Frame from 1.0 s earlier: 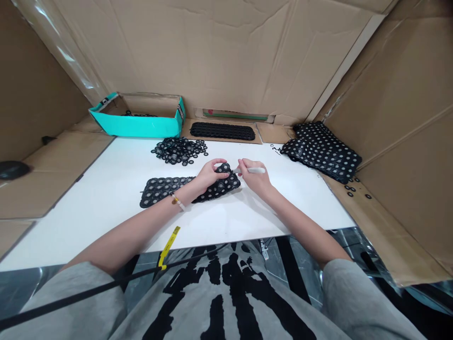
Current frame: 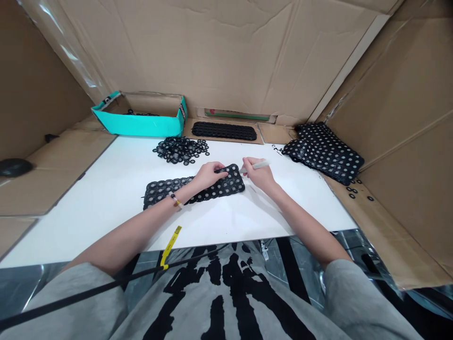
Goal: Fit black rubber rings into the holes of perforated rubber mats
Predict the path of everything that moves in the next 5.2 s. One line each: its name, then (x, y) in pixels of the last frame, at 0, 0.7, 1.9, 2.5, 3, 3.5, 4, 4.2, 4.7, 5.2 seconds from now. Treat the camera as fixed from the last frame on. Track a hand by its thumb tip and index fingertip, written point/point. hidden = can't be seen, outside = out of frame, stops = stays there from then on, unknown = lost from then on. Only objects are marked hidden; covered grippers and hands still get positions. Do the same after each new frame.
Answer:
white pen-shaped tool: (254, 167) (253, 169) (251, 167) (251, 168) (258, 160) (249, 168) (246, 174) (244, 173) (249, 169) (245, 174)
right hand: (243, 158)/(243, 172) (236, 165)/(237, 172) (234, 167)/(238, 174) (235, 167)/(239, 174) (240, 164)/(243, 171) (234, 166)/(237, 174) (231, 167)/(234, 173) (230, 167)/(233, 172) (234, 167)/(239, 175) (230, 170)/(234, 176)

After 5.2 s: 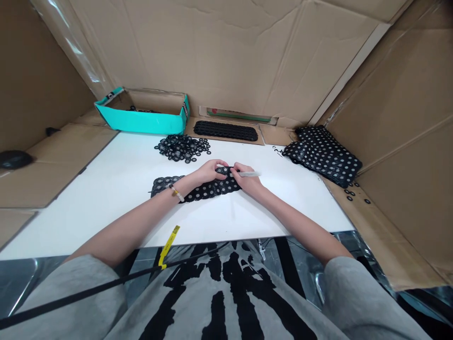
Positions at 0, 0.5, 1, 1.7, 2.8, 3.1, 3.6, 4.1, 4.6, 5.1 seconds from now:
black perforated rubber mat: (202, 187) (204, 187) (205, 187) (205, 186) (206, 186) (206, 186) (205, 186) (210, 186) stops
white pen-shaped tool: (246, 174) (253, 167) (256, 163) (250, 169) (244, 173) (251, 170) (249, 171) (250, 169) (249, 168) (248, 171)
right hand: (232, 169)/(236, 176) (237, 167)/(240, 174) (247, 155)/(237, 167) (233, 170)/(232, 170) (231, 168)/(231, 171) (235, 170)/(237, 173) (234, 172)/(236, 176) (236, 171)/(238, 174) (232, 169)/(233, 172) (231, 171)/(233, 174)

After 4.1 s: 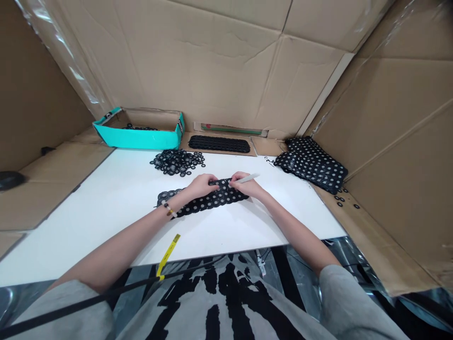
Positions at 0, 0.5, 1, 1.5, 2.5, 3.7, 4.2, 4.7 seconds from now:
black perforated rubber mat: (206, 197) (208, 196) (207, 198) (208, 198) (216, 198) (214, 198) (219, 198) (219, 198)

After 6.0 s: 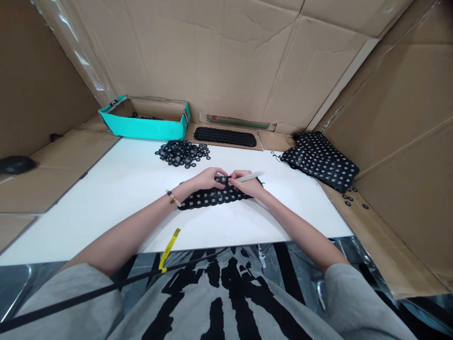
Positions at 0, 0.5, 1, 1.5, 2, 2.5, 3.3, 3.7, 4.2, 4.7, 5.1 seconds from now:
black perforated rubber mat: (219, 193) (221, 192) (227, 191) (227, 187) (228, 188) (228, 188) (228, 188) (233, 187) stops
left hand: (225, 188)/(227, 178) (227, 185)/(233, 174) (226, 182)/(226, 177) (224, 177)/(223, 176) (225, 177)/(224, 179) (226, 179)/(224, 182) (227, 184)/(227, 172) (226, 182)/(224, 179) (227, 180)/(223, 181) (227, 186)/(224, 182) (226, 186)/(229, 175)
right hand: (230, 180)/(233, 184) (230, 178)/(234, 182) (233, 176)/(237, 181) (234, 170)/(233, 172) (231, 177)/(229, 176) (231, 175)/(230, 178) (231, 178)/(232, 182) (237, 177)/(238, 180) (232, 176)/(231, 178) (232, 176)/(232, 179) (232, 179)/(234, 183)

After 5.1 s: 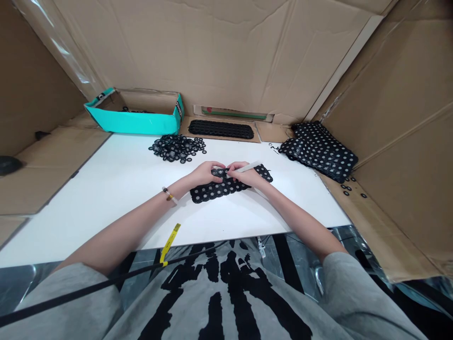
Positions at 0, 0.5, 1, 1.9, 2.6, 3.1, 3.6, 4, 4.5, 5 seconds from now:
black perforated rubber mat: (231, 183) (231, 183) (237, 183) (237, 182) (237, 182) (243, 182) (241, 182) (242, 182) (241, 181) (251, 180)
left hand: (223, 181)/(226, 169) (223, 180)/(226, 169) (223, 176)/(221, 176) (221, 182)/(221, 174) (222, 181)/(225, 171) (222, 176)/(219, 176) (222, 174)/(220, 177) (220, 182)/(219, 174) (222, 179)/(224, 169) (223, 176)/(222, 171)

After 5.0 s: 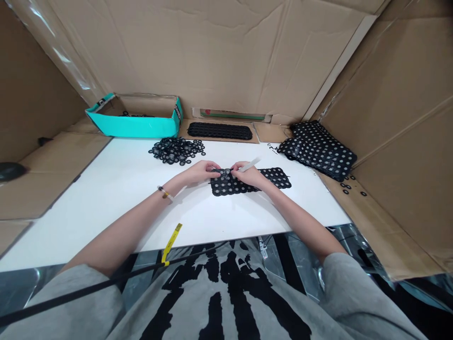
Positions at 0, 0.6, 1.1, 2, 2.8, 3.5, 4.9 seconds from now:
white pen-shaped tool: (246, 167) (243, 170) stops
right hand: (231, 170)/(234, 174) (229, 170)/(225, 169) (227, 170)/(226, 171) stops

